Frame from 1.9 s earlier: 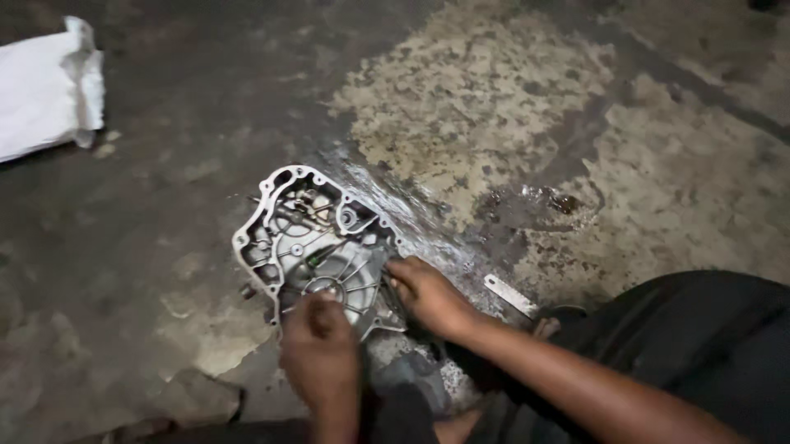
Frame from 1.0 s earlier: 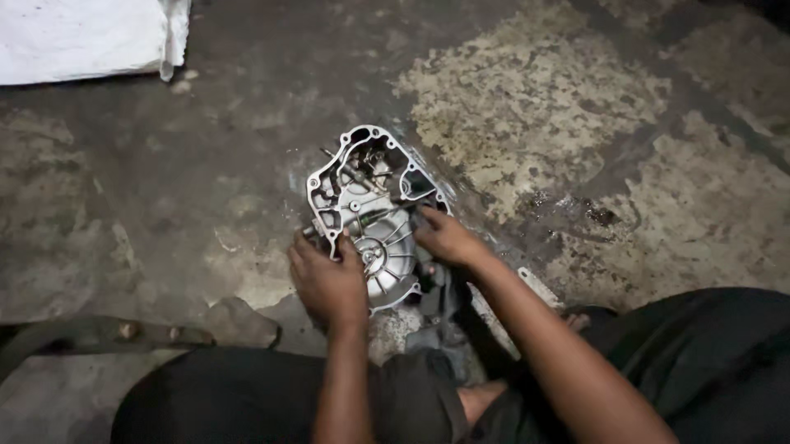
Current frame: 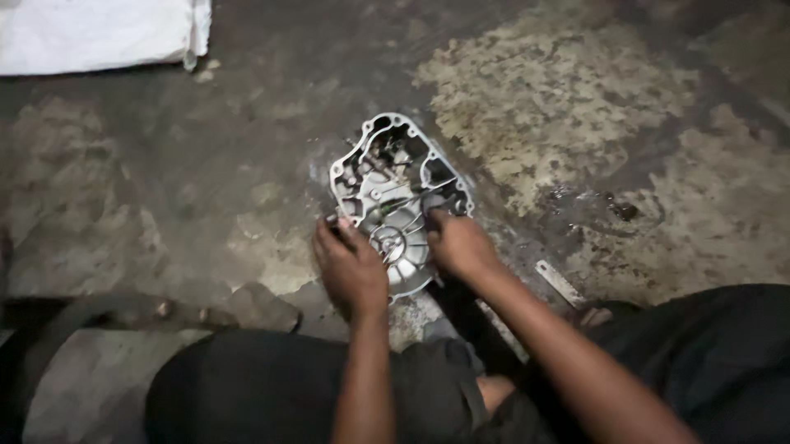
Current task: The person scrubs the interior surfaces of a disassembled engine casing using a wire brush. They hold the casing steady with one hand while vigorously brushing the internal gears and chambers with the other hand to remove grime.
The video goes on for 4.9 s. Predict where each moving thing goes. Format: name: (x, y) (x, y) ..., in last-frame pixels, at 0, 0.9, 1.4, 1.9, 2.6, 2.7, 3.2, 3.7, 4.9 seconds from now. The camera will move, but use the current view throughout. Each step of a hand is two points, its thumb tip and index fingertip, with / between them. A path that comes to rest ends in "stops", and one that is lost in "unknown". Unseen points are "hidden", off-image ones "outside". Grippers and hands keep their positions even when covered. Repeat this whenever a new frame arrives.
dark grey cleaning rag: (439, 229) (419, 242) (420, 232) (456, 261) (448, 256) (450, 256) (453, 238) (456, 260) (436, 260)
left hand: (345, 220)/(320, 217) (331, 230)/(348, 236) (331, 230)/(347, 238) (334, 229)/(350, 233) (332, 227)/(344, 232) (333, 228)/(346, 233) (327, 230)/(347, 230) stops
right hand: (429, 239)/(432, 224) (402, 234)/(396, 221) (414, 252)/(411, 222) (467, 259)/(442, 239) (449, 260)/(423, 232) (453, 255)/(425, 231) (444, 240)/(442, 220) (443, 253)/(422, 238) (436, 259)/(428, 251)

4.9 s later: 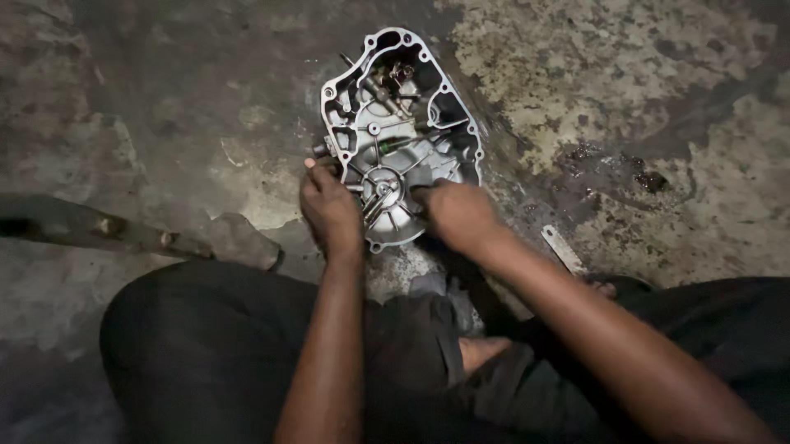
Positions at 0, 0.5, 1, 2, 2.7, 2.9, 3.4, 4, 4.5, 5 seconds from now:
dark grey cleaning rag: (432, 210) (451, 220) (417, 211) (412, 260) (396, 216) (390, 228) (391, 231) (394, 226) (392, 223) (413, 215)
left hand: (312, 160)/(336, 164) (312, 161)/(337, 166) (305, 170)/(332, 170) (297, 175)/(331, 168) (283, 182)/(322, 173) (286, 184)/(324, 175) (293, 181)/(331, 176) (297, 177)/(338, 174) (296, 174)/(335, 175) (292, 170)/(334, 167)
right hand: (433, 208)/(425, 199) (456, 219)/(450, 211) (407, 224)/(386, 204) (384, 231)/(380, 216) (416, 235)/(379, 213) (399, 242)/(377, 234) (403, 251)/(379, 237) (403, 246)/(381, 227) (410, 246)/(384, 223) (412, 230)/(405, 205)

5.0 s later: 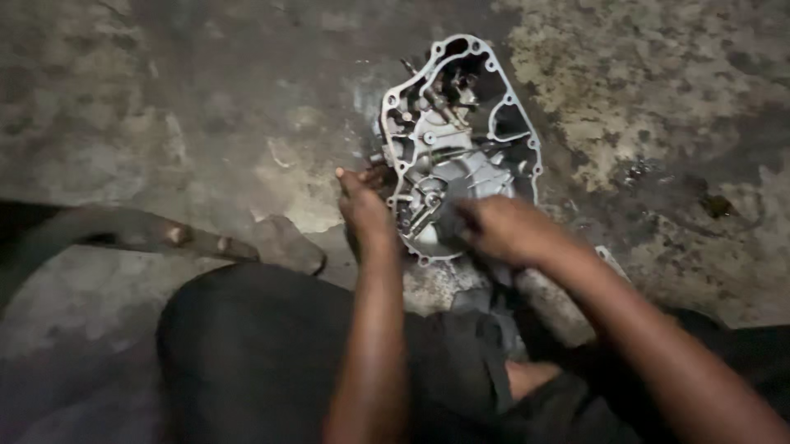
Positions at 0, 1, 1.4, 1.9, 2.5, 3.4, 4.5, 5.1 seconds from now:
dark grey cleaning rag: (460, 223) (458, 228) (445, 230) (465, 202) (481, 221) (514, 221) (520, 224) (519, 226)
left hand: (337, 169)/(378, 167) (348, 167)/(385, 169) (346, 166)/(383, 171) (351, 165)/(383, 167) (354, 163)/(389, 169) stops
right hand: (459, 240)/(452, 213) (460, 239)/(438, 224) (456, 237)/(442, 231) (471, 222)/(453, 203) (463, 220)/(451, 211) (445, 233)/(441, 214) (449, 223)/(446, 209) (445, 231)/(442, 215)

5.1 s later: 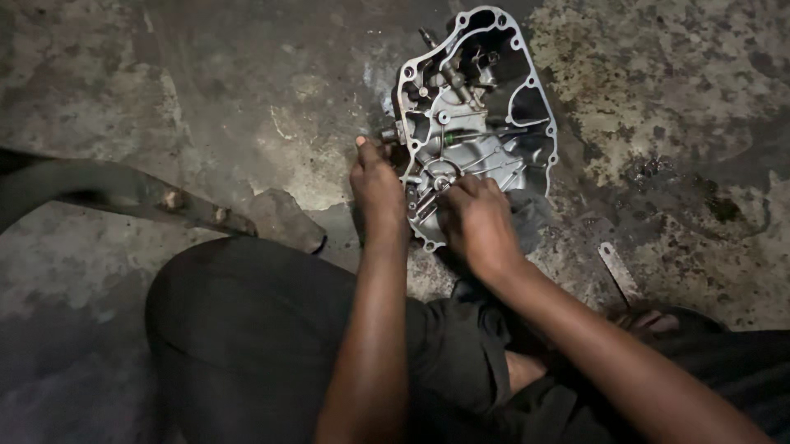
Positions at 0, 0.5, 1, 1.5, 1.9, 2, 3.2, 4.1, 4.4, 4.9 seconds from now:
dark grey cleaning rag: (525, 217) (523, 212) (522, 210) (524, 212) (520, 213) (528, 211) (525, 213) (518, 211) (512, 209) (525, 197)
right hand: (447, 217)/(445, 200) (451, 210)/(442, 189) (449, 221)/(434, 204) (443, 221)/(433, 207) (441, 221)/(433, 204) (443, 216)/(435, 205) (441, 217)/(441, 208) (441, 217)/(436, 204) (434, 218)/(432, 205) (531, 125)/(531, 123)

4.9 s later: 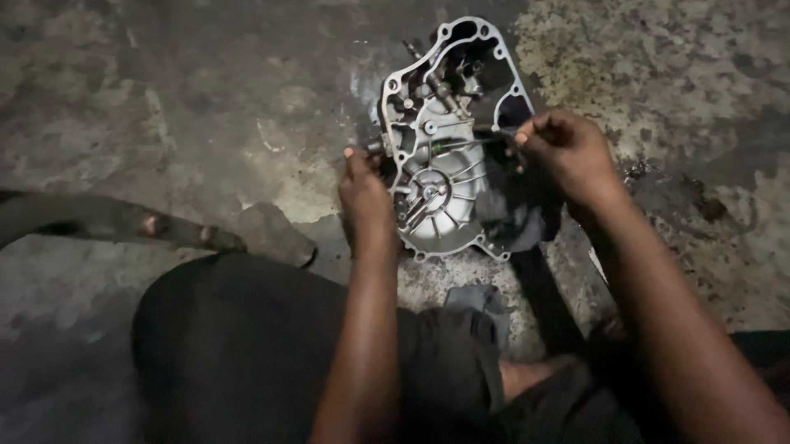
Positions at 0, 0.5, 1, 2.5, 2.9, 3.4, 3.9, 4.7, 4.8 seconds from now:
dark grey cleaning rag: (517, 206) (501, 215) (495, 214) (508, 213) (506, 229) (504, 225) (503, 228) stops
left hand: (349, 152)/(383, 158) (353, 154)/(366, 164) (468, 158)/(468, 142) (502, 206)/(490, 201) (378, 153)/(367, 160) (377, 147)/(369, 149) (380, 147)/(368, 148) (364, 135)/(363, 142) (364, 133)/(363, 137)
right hand: (520, 135)/(521, 133) (486, 164)/(479, 159) (485, 157)/(483, 157) (487, 170)/(487, 155) (448, 228)/(431, 211) (424, 220)/(424, 206) (421, 230)/(422, 209) (430, 225)/(435, 209) (431, 227)/(427, 212)

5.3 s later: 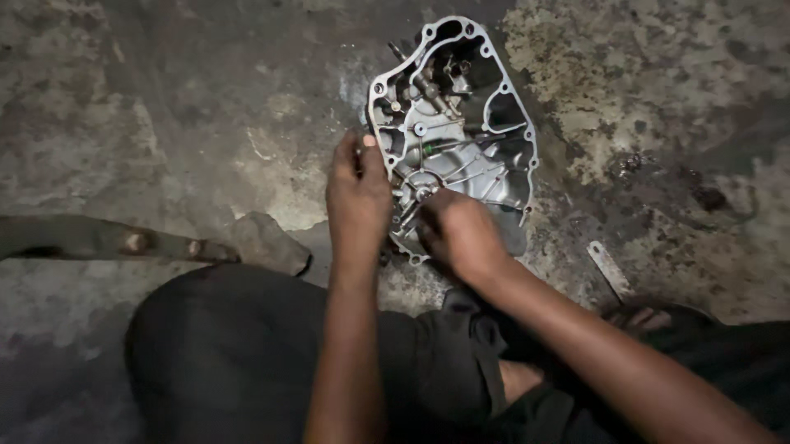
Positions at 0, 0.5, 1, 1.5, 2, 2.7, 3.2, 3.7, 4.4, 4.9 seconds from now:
dark grey cleaning rag: (505, 229) (509, 232) (507, 229) (508, 230) (507, 232) (499, 220) (486, 242) (502, 230) (507, 234) (503, 215)
left hand: (367, 141)/(352, 135) (383, 139)/(358, 130) (380, 144)/(355, 136) (383, 143)/(349, 136) (376, 141)/(345, 134) (329, 138)/(329, 143) (343, 135)/(350, 138) stops
right hand: (423, 228)/(426, 214) (431, 219)/(432, 213) (429, 217)/(432, 210) (427, 214)/(430, 203) (429, 216)/(432, 210) (471, 176)/(474, 171) (434, 216)/(424, 210) (436, 226)/(434, 216) (432, 208)/(442, 199) (469, 160)/(464, 153)

